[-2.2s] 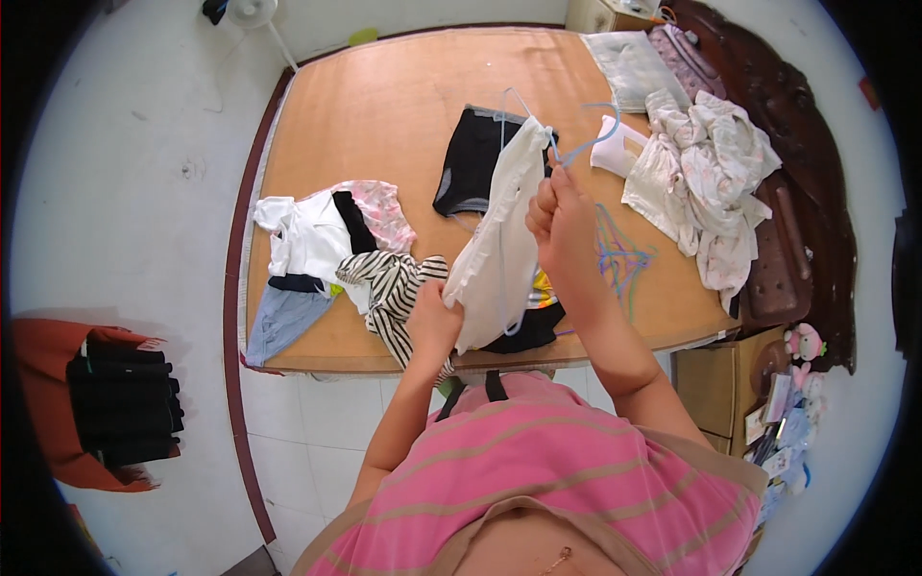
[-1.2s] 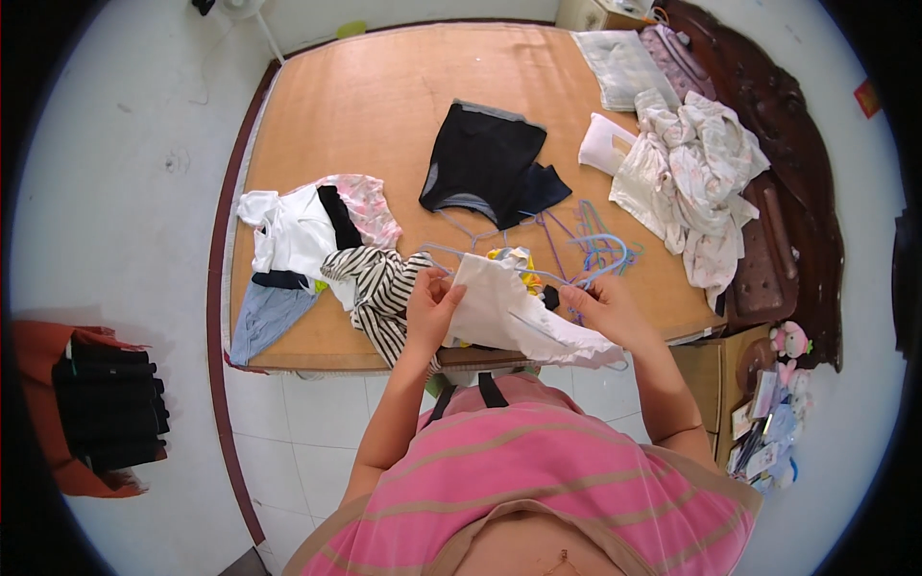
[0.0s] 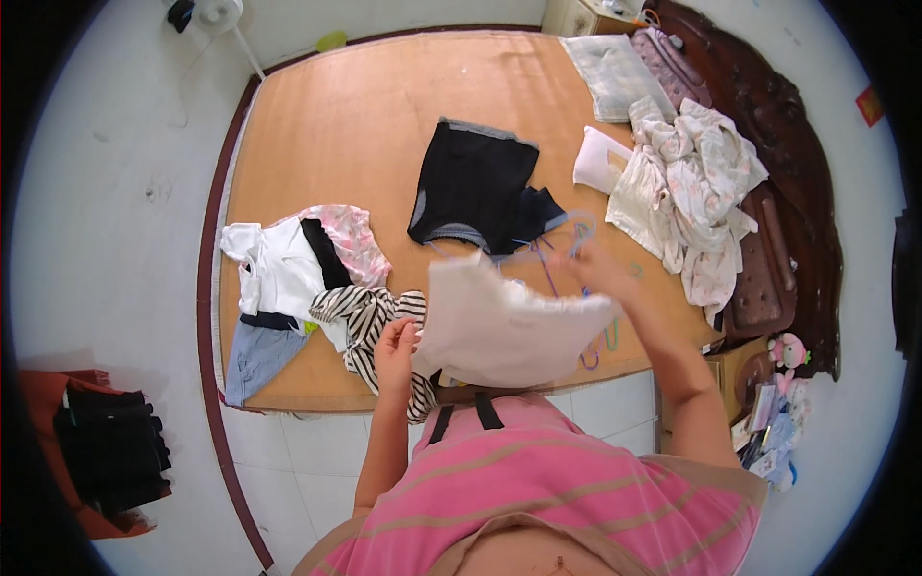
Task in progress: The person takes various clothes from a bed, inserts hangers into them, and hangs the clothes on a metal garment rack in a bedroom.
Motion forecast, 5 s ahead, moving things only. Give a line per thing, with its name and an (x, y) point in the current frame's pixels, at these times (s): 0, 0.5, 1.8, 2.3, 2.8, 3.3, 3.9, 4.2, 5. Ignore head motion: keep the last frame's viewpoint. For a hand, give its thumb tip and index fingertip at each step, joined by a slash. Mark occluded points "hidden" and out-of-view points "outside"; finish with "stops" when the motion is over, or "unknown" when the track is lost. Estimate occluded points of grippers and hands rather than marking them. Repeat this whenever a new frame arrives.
white sleeveless ruffled top: (504, 331) (544, 87) (478, 186) (466, 139) (551, 107) (682, 381) (634, 575) outside outside
black mesh-trimmed top: (470, 184) (470, 184) (470, 184) (452, 145) hidden hidden hidden hidden hidden
navy short-sleeved top: (537, 213) (537, 213) (537, 213) (484, 162) (613, 277) (642, 463) outside outside outside
light blue hanger: (555, 259) hidden (527, 243) (485, 142) (772, 143) (742, 474) outside outside outside
left hand: (410, 326)/(415, 322) (407, 331)/(411, 329) (444, 352)/(446, 352) (436, 294)/(435, 288) (484, 233)/(459, 189) (618, 397)/(638, 368) (653, 558)/(671, 561) outside outside
right hand: (553, 256)/(556, 258) (571, 20)/(589, 26) (510, 266)/(505, 262) (504, 149)/(516, 149) (821, 189)/(802, 186) (742, 520)/(735, 519) outside outside outside

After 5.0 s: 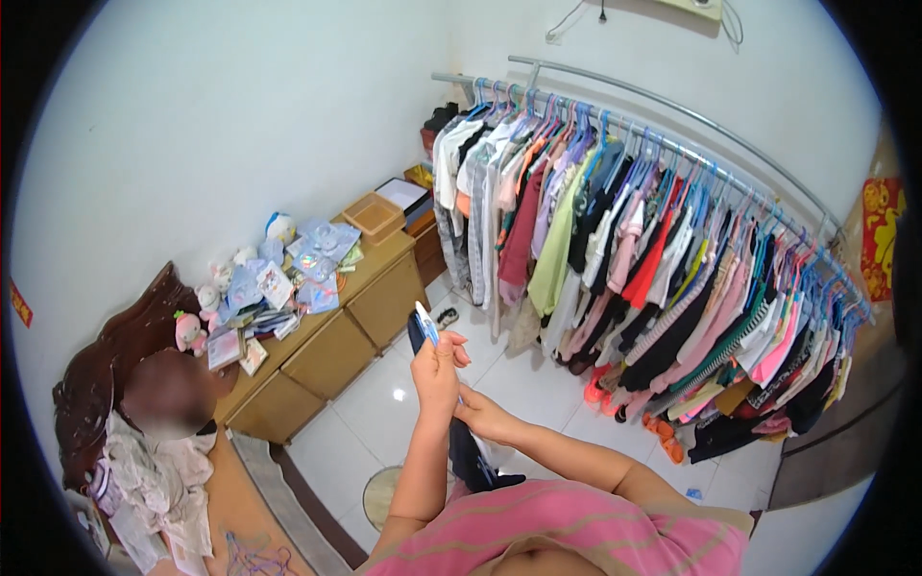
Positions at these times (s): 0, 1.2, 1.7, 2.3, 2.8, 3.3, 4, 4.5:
white sleeveless ruffled top: (490, 449) (409, 194) (444, 145) (475, 204) (465, 170) (465, 170) hidden hidden
navy short-sleeved top: (464, 446) (392, 170) (434, 122) (467, 128) (459, 114) (459, 114) hidden hidden
light blue hanger: (429, 328) (423, 137) (465, 95) (512, 116) (500, 124) (500, 124) hidden hidden
left hand: (443, 335)/(459, 341) (401, 177)/(393, 161) (437, 132)/(437, 122) (471, 160)/(480, 141) (460, 177)/(461, 165) (375, 256)/(358, 246) (390, 453)/(367, 466) (486, 566)/outside
right hand: (447, 402)/(439, 394) (407, 145)/(406, 148) (454, 98)/(454, 100) (499, 123)/(502, 121) (435, 132)/(439, 121) (369, 188)/(365, 189) (355, 392)/(352, 398) (425, 575)/outside

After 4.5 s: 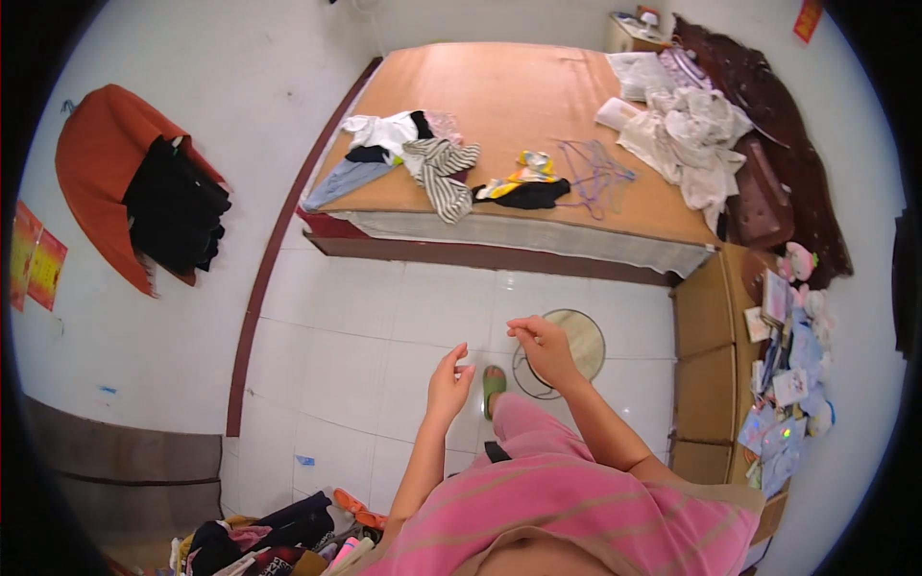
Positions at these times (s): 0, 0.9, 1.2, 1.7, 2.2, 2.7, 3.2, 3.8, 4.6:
black and white striped pants: (439, 170) (439, 170) (439, 170) (445, 145) (481, 121) (456, 89) (476, 103) (490, 122) (508, 118)
left hand: (472, 367)/(463, 343) (444, 227)/(444, 223) (434, 202)/(433, 199) (452, 154)/(459, 156) (462, 160)/(471, 160) (451, 92)/(457, 90) (474, 100)/(477, 104) (464, 104)/(468, 107) (485, 97)/(484, 98)
right hand: (520, 331)/(514, 324) (506, 211)/(502, 210) (502, 192)/(500, 194) (489, 192)/(489, 196) (490, 109)/(489, 107) (472, 109)/(462, 102) (469, 108)/(474, 111) (539, 132)/(541, 135) (618, 189)/(620, 191)

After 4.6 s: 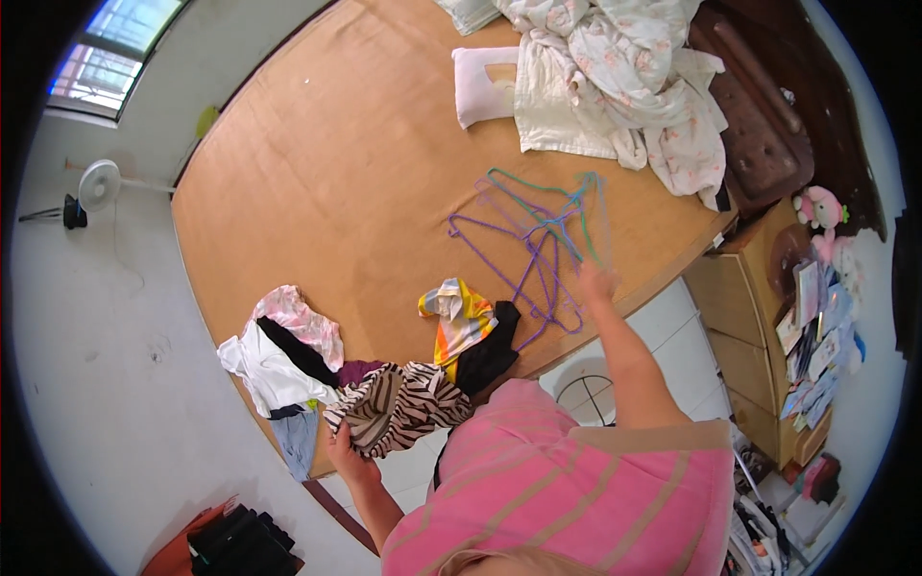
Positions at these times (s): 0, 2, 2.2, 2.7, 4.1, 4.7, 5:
black and white striped pants: (396, 406) (358, 445) (356, 445) (291, 419) (407, 339) (268, 197) (319, 228)
bright blue hanger: (555, 223) (399, 373) (359, 468) (340, 458) (341, 281) (249, 207) (351, 284)
green hanger: (555, 202) (435, 295) (445, 280) stops
dark purple hanger: (511, 274) (478, 294) (505, 280) stops
left hand: (343, 423)/(339, 408) (292, 475)/(285, 468) (283, 474)/(277, 470) (314, 496)/(283, 493) (367, 417)/(367, 413) (348, 391)/(342, 397) (342, 386)/(342, 383)
right hand: (583, 264)/(585, 260) (378, 403)/(373, 384) (361, 491)/(355, 481) (307, 485)/(313, 487) (308, 327)/(322, 322) (239, 233)/(224, 237) (340, 296)/(331, 289)

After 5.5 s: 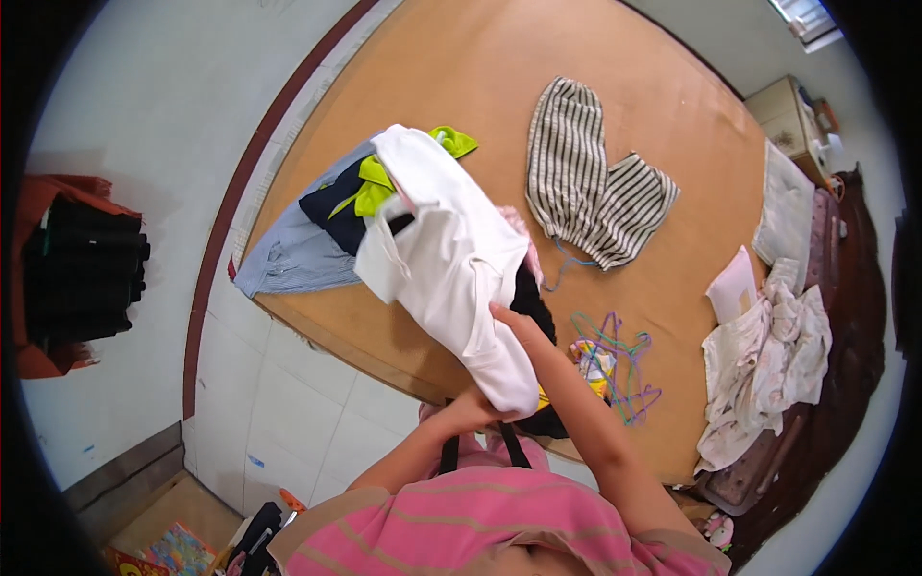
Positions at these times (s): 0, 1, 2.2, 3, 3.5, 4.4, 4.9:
white printed T-shirt: (449, 259) (413, 355) (438, 365) (520, 416) (518, 418) (530, 472) (573, 487)
purple hanger: hidden (599, 363) (599, 363) (586, 378) (605, 443) (624, 504) (608, 473)
pink patterned shorts: (521, 242) hidden (500, 304) stops
black garment: (530, 305) outside stops
left hand: (515, 413)/(521, 383) (386, 355)/(393, 361) (453, 436)/(471, 400) (533, 477)/(523, 455) (509, 451)/(502, 431) (556, 501)/(565, 489) (596, 526)/(608, 511)
right hand: (496, 304)/(482, 319) (459, 367)/(476, 323) (581, 397)/(578, 394) (614, 388)/(619, 378) (624, 482)/(629, 468) (621, 530)/(630, 513) (608, 486)/(620, 462)

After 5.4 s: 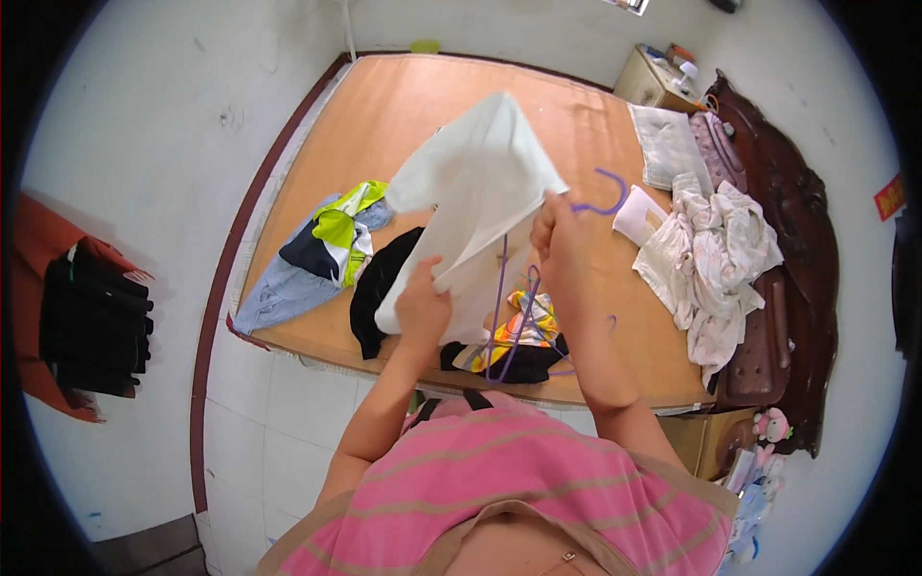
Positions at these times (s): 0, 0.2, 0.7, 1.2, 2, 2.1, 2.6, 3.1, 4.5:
white printed T-shirt: (468, 209) (505, 175) (480, 258) (468, 251) (423, 150) (427, 147) (431, 160) (437, 197) (482, 212)
purple hanger: (526, 245) (534, 211) (524, 198) (510, 149) outside outside outside (485, 28) (545, 81)
left hand: (451, 290)/(441, 260) (439, 295)/(430, 277) (428, 271)/(422, 257) (441, 196)/(418, 152) outside outside outside (365, 15)/(359, 21) (371, 84)/(358, 83)
right hand: (553, 195)/(557, 210) (577, 139)/(583, 159) (580, 123)/(581, 138) (561, 83)/(560, 101) outside outside (589, 28)/(594, 16) outside (547, 27)/(561, 56)

